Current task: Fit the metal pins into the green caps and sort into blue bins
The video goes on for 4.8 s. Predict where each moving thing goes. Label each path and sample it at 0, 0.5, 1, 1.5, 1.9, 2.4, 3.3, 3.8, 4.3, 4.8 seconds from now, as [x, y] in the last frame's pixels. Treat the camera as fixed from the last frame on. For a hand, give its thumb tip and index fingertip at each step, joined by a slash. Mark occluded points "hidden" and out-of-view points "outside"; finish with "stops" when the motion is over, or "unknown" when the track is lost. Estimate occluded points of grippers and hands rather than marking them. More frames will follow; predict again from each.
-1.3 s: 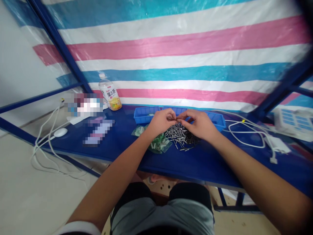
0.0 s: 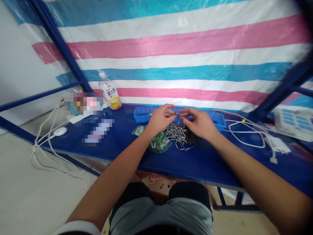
left hand: [175, 118]/[177, 109] [179, 121]/[178, 112] [180, 117]/[182, 113] [176, 118]/[178, 105] [177, 120]/[178, 109] [177, 118]/[179, 114] [176, 121]/[180, 122] [175, 118]/[180, 117] stops
right hand: [181, 118]/[179, 113] [183, 120]/[179, 115] [183, 117]/[181, 116] [182, 119]/[179, 117] [181, 119]/[180, 119] [192, 111]/[189, 105] [189, 116]/[187, 117] [179, 130]/[176, 130] [182, 128]/[179, 129] [182, 123]/[178, 119]

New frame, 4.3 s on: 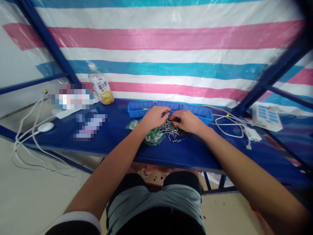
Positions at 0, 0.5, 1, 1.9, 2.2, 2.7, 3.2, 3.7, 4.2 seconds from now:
left hand: [169, 114]/[173, 113] [168, 112]/[172, 112] [170, 112]/[172, 111] [170, 110]/[175, 107] [172, 111]/[174, 108] [170, 115]/[170, 113] [170, 114]/[171, 106] [170, 112]/[174, 109] [169, 112]/[167, 111]
right hand: [175, 122]/[171, 123] [175, 117]/[171, 114] [174, 110]/[177, 110] [175, 110]/[175, 109] [172, 113]/[172, 111] [173, 112]/[175, 110] [174, 117]/[173, 111] [175, 112]/[174, 111] [173, 114]/[172, 109]

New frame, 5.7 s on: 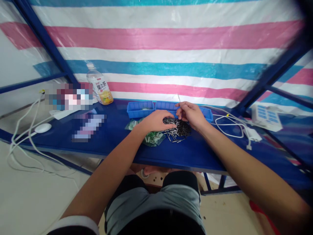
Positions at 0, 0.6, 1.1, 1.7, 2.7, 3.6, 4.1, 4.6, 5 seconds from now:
silver metal pin: [179, 100] [175, 108] [175, 109] [171, 111] [172, 110] [171, 110] [171, 112] [173, 108] [171, 110]
left hand: [176, 126]/[176, 120] [168, 121]/[172, 120] [168, 115]/[172, 112] [169, 114]/[172, 107] [169, 109]/[172, 108] [169, 114]/[166, 111] [170, 114]/[169, 108] [171, 110]/[170, 103] [169, 112]/[173, 110]
right hand: [178, 102]/[177, 107] [174, 105]/[175, 112] [175, 104]/[175, 111] [172, 112]/[172, 111] [172, 112]/[173, 110] [173, 110]/[173, 110] [172, 114]/[172, 112] [175, 115]/[172, 107] [172, 113]/[172, 111]

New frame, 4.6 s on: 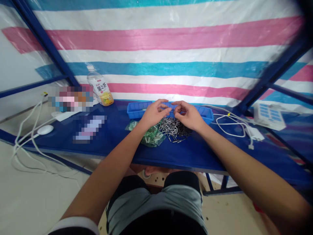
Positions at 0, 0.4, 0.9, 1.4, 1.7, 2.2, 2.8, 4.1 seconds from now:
left hand: [171, 110]/[170, 103] [170, 112]/[173, 110] [169, 112]/[166, 108] [170, 116]/[166, 109] [171, 115]/[168, 110] [172, 114]/[169, 109] [172, 113]/[172, 110] [170, 113]/[171, 112]
right hand: [175, 115]/[172, 107] [173, 113]/[172, 111] [172, 111]/[172, 109] [172, 111]/[173, 109] [172, 116]/[172, 113] [174, 116]/[173, 109] [192, 105]/[191, 100] [176, 115]/[175, 113]

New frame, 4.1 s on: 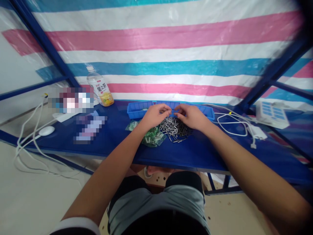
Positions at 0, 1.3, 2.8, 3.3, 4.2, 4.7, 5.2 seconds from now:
left hand: [170, 112]/[171, 112] [169, 117]/[172, 109] [168, 114]/[167, 111] [167, 117]/[169, 116] [170, 112]/[175, 107] [168, 110]/[167, 109] [169, 113]/[166, 108]

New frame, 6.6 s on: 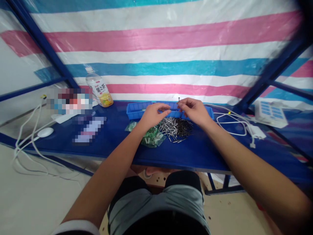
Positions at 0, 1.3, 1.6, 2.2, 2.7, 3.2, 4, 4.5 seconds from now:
dark metal pin with flat head: [179, 101] [171, 112] [171, 112] [173, 107] [172, 111] [173, 113] [170, 114] [173, 108]
right hand: [178, 104]/[178, 106] [174, 113]/[173, 114] [175, 115]/[174, 114] [173, 114]/[173, 110] [171, 113]/[174, 111] [169, 115]/[174, 114] [171, 118]/[173, 114] [175, 111]/[173, 108]

